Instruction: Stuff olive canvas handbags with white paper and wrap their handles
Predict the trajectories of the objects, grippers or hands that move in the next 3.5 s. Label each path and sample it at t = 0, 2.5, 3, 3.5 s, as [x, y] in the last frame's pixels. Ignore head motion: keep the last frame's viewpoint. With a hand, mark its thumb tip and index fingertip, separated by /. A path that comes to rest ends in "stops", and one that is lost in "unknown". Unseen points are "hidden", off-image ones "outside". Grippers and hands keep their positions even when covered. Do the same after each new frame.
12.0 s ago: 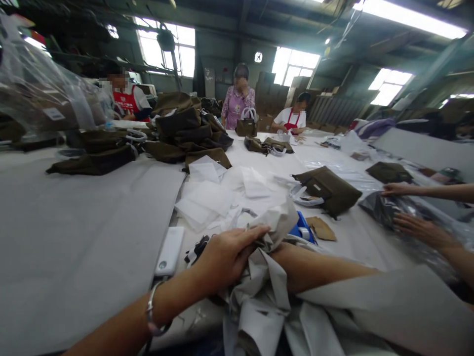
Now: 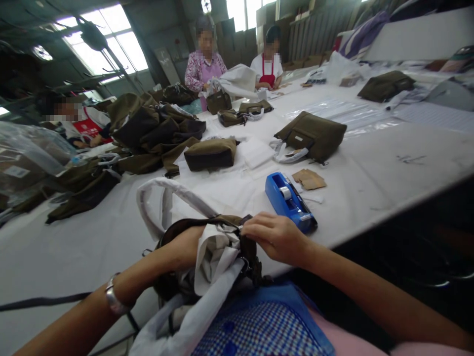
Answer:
right hand: [247, 235]/[239, 233] [230, 278]/[232, 275] [225, 290]/[229, 284] [230, 272]/[231, 270]

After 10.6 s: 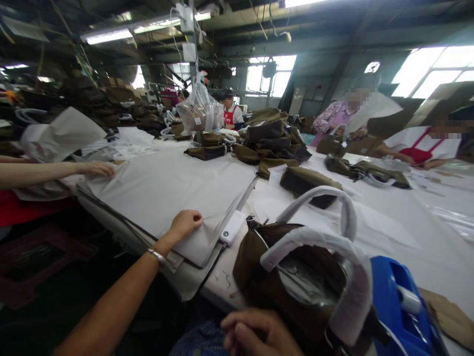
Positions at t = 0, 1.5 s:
large white paper sheet: [181, 196] [199, 200]
right hand: [229, 314]/[213, 316] [217, 309]/[203, 303]

